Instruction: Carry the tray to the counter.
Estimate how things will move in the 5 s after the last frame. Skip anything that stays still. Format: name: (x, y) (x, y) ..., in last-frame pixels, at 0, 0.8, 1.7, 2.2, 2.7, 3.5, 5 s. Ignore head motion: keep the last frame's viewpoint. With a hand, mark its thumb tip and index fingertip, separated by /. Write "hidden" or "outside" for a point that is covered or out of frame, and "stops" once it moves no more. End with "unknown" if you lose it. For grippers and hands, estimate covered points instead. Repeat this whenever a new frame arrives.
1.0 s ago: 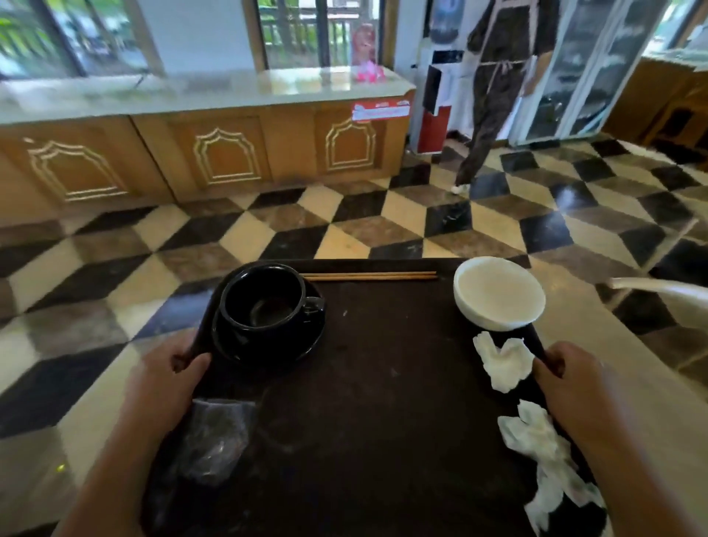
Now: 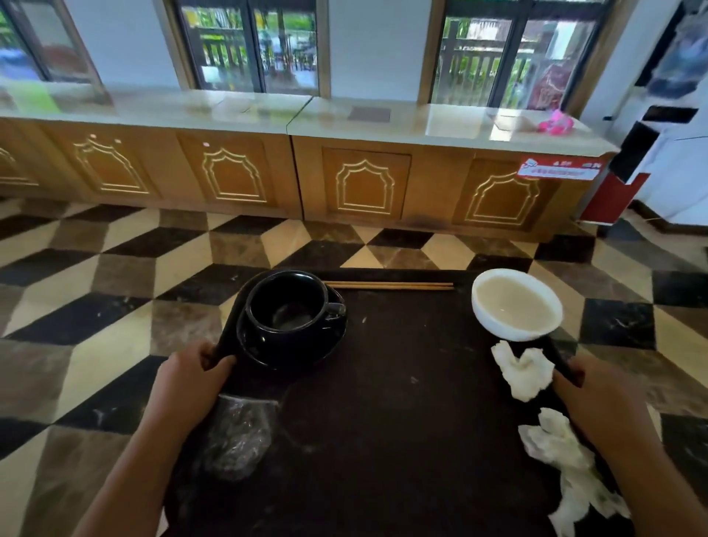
dark brown tray with dishes and napkins: (387, 404) (378, 214) (363, 138) (370, 119) (367, 106) (366, 114) (365, 122)
left hand: (233, 356)/(226, 361) (290, 209)/(288, 207) (306, 134)/(303, 133) (321, 117)/(320, 115) (328, 104)/(327, 103) (333, 111)/(332, 111) (334, 117)/(332, 118)
right hand: (548, 371)/(561, 392) (459, 197)/(469, 205) (417, 133)/(419, 134) (414, 114)/(415, 115) (407, 105)/(408, 103) (401, 114)/(401, 115) (398, 123)/(400, 125)

